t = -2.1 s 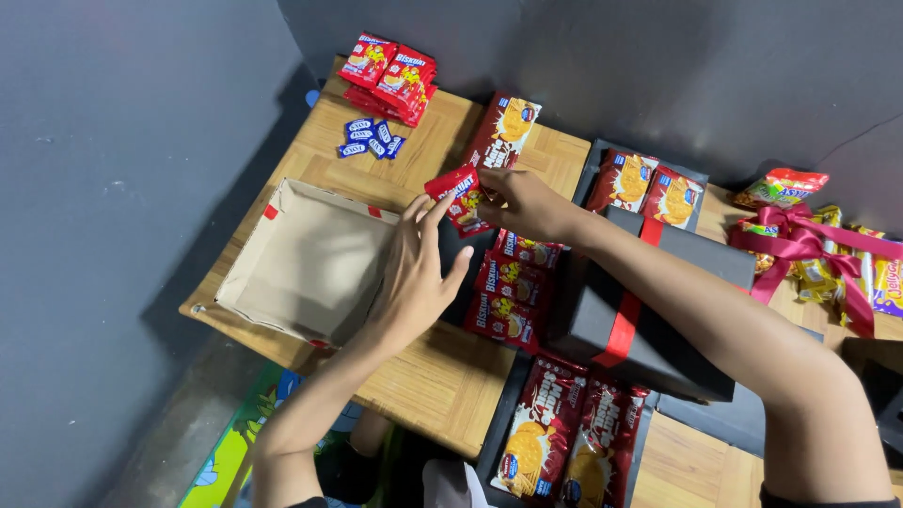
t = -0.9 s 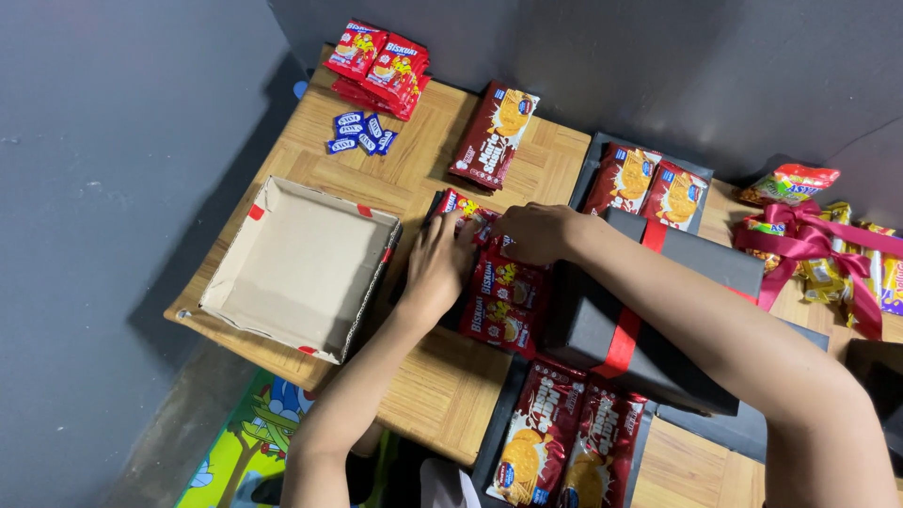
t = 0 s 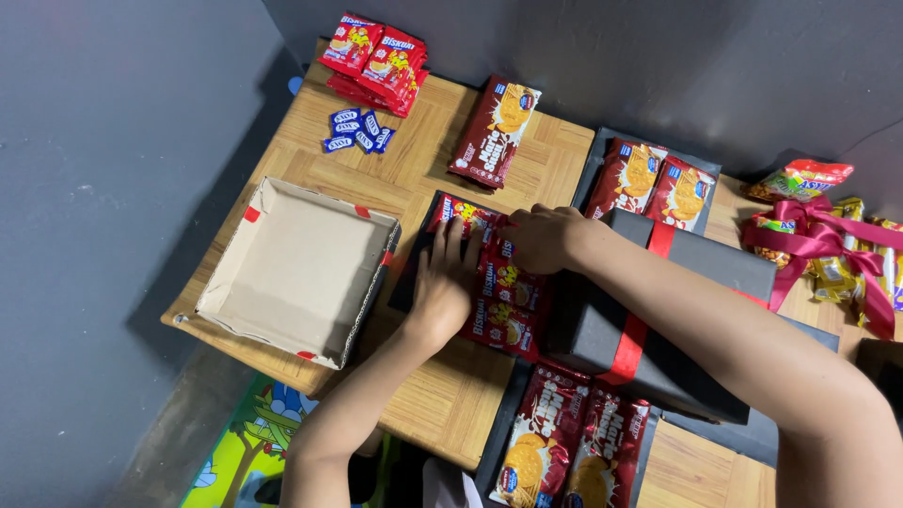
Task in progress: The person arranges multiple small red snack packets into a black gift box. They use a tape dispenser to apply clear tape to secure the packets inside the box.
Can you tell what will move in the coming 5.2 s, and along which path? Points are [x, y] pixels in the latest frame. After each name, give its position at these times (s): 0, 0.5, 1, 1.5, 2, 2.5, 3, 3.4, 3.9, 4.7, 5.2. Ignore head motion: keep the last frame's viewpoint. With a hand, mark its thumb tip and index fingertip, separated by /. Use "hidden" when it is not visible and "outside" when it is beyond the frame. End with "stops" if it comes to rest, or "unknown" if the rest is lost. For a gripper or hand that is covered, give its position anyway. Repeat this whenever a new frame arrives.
left hand: [460, 272]/[479, 231] [456, 272]/[484, 233] [461, 269]/[485, 232] [463, 270]/[486, 232] [461, 274]/[486, 233] [461, 274]/[486, 234] [470, 266]/[490, 235] [465, 280]/[494, 232] stops
right hand: [516, 258]/[506, 237] [529, 240]/[524, 234] [528, 241]/[523, 234] [534, 240]/[527, 232] [536, 242]/[521, 243] [541, 235]/[533, 230] [596, 231]/[598, 233] outside outside outside outside

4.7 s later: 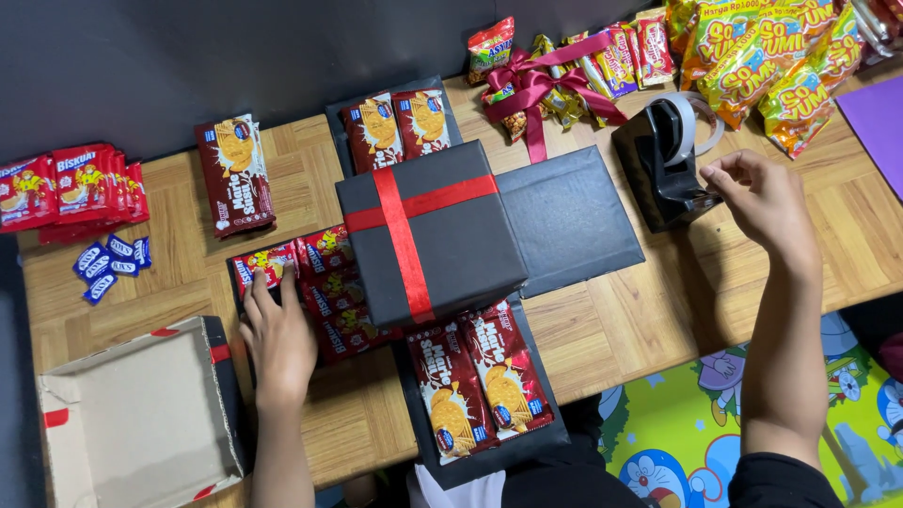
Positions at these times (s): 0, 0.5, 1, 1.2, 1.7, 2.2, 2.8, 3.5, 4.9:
right hand: [709, 172]/[712, 179] [712, 176]/[718, 182] [718, 198]/[725, 207] [722, 205]/[729, 215] [717, 216]/[712, 216] [714, 221]/[710, 218] stops

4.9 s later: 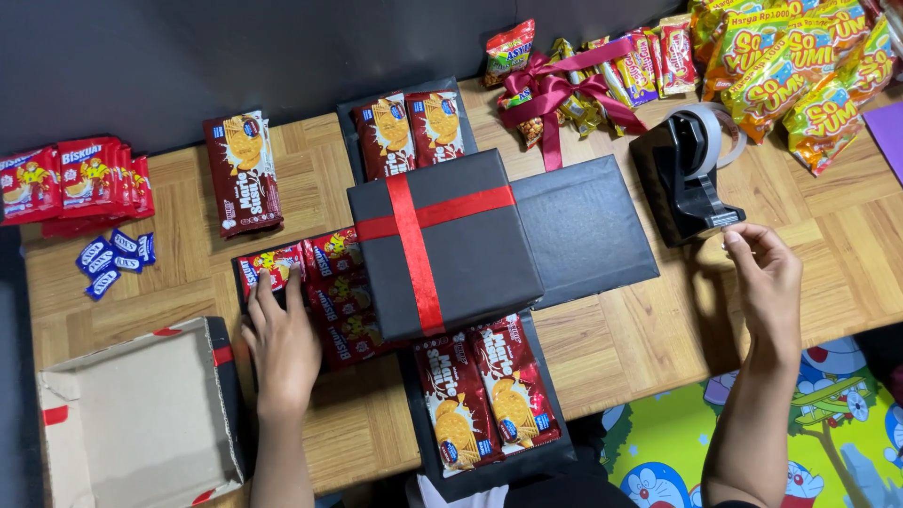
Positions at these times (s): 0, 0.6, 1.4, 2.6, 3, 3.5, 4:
strip of clear tape: [718, 214] [715, 242] [357, 203] [227, 256] [239, 254] [232, 266] [233, 267]
left hand: [294, 335]/[292, 270] [290, 333]/[288, 271] [310, 316]/[288, 275] [281, 306]/[277, 295] [265, 295]/[263, 292] [256, 293]/[250, 297] [259, 295]/[257, 300]
right hand: [728, 238]/[726, 230] [720, 252]/[719, 237] [378, 211]/[347, 185] [232, 242]/[200, 238] [230, 243]/[203, 243] [228, 258]/[206, 262] [236, 259]/[212, 256]

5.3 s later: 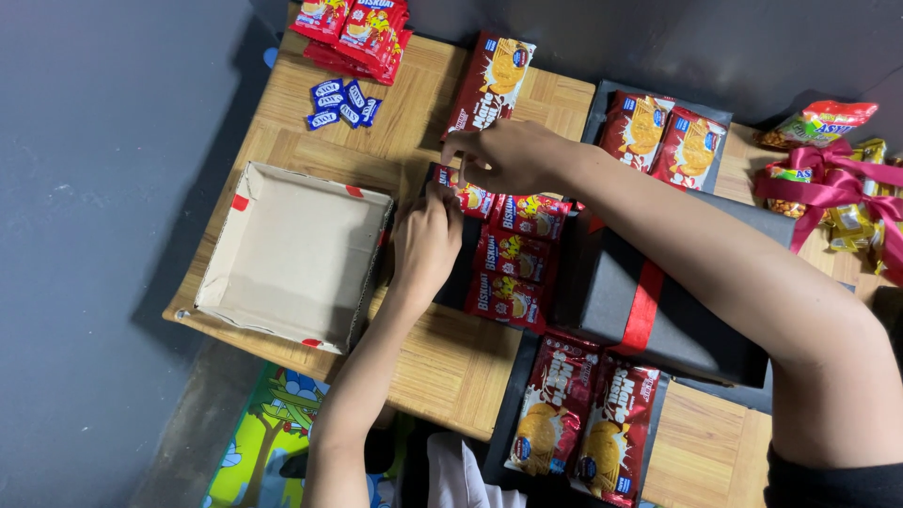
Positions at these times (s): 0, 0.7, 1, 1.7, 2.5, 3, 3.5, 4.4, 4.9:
left hand: [455, 205]/[449, 207] [458, 207]/[451, 207] [461, 204]/[456, 206] [471, 213]/[475, 200] [463, 205]/[467, 190] [462, 208]/[468, 190] [460, 203]/[467, 186] [462, 195]/[463, 211] [444, 167]/[445, 168]
right hand: [474, 167]/[452, 158] [466, 179]/[462, 168] [475, 172]/[478, 167] [469, 160]/[473, 159] [479, 160]/[481, 154] [480, 152]/[483, 160] [466, 147]/[469, 155] [471, 154]/[478, 164] [471, 161]/[476, 165]

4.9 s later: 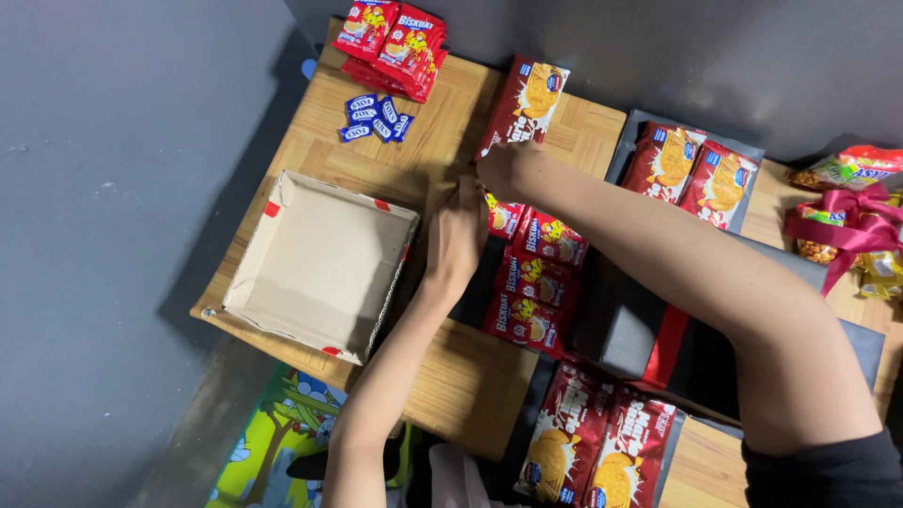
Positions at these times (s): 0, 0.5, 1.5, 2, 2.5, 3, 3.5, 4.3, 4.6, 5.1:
small red Biskuat packet: [411, 42] [411, 42] [411, 42] [411, 42] [411, 42] [411, 42] [411, 42] [425, 40] [449, 56] [494, 252]
left hand: [477, 190]/[477, 192] [463, 191]/[456, 173] [493, 193]/[461, 176] [494, 194]/[452, 171] [496, 194]/[454, 171] [485, 208]/[455, 183] [383, 36]/[367, 13] [429, 67]/[401, 28] [468, 90]/[421, 27] [483, 268]/[466, 220]
right hand: [500, 185]/[505, 189] [505, 186]/[512, 190] [503, 186]/[508, 194] [505, 185]/[505, 190] [502, 181]/[506, 187] [495, 179]/[513, 190] [486, 169]/[490, 155] [477, 129]/[494, 132] [457, 75]/[468, 68] [505, 230]/[501, 225]

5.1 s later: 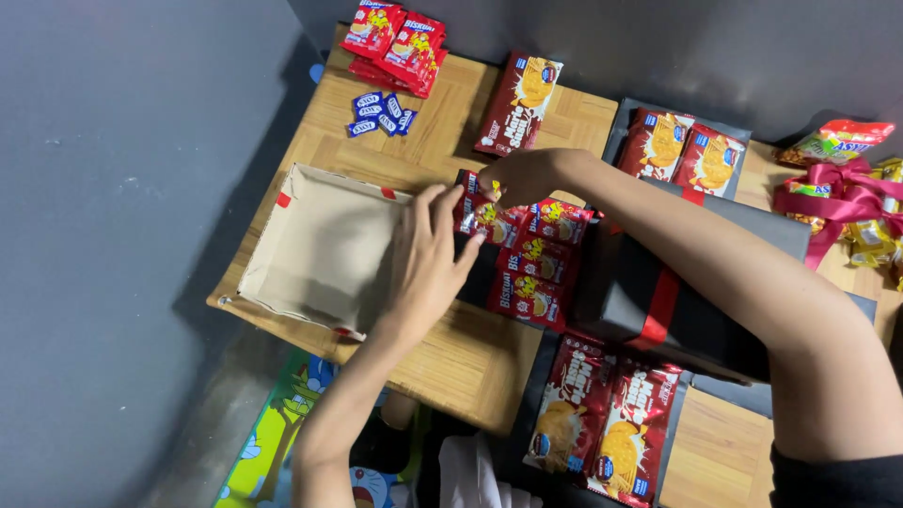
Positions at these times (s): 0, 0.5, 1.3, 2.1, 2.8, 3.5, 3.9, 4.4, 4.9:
small red Biskuat packet: [488, 219] [477, 230] [472, 236] [475, 236] [475, 238] [485, 234] stops
left hand: [479, 236]/[461, 190] [481, 260]/[470, 240] [478, 259]/[473, 239] [467, 238]/[473, 213] [472, 240]/[471, 216] [477, 244]/[480, 210] [479, 240]/[483, 207] stops
right hand: [500, 205]/[496, 202] [485, 215]/[479, 210] [492, 221]/[486, 217] [489, 236]/[483, 204] [489, 248]/[483, 204] [604, 218]/[619, 210] outside outside outside

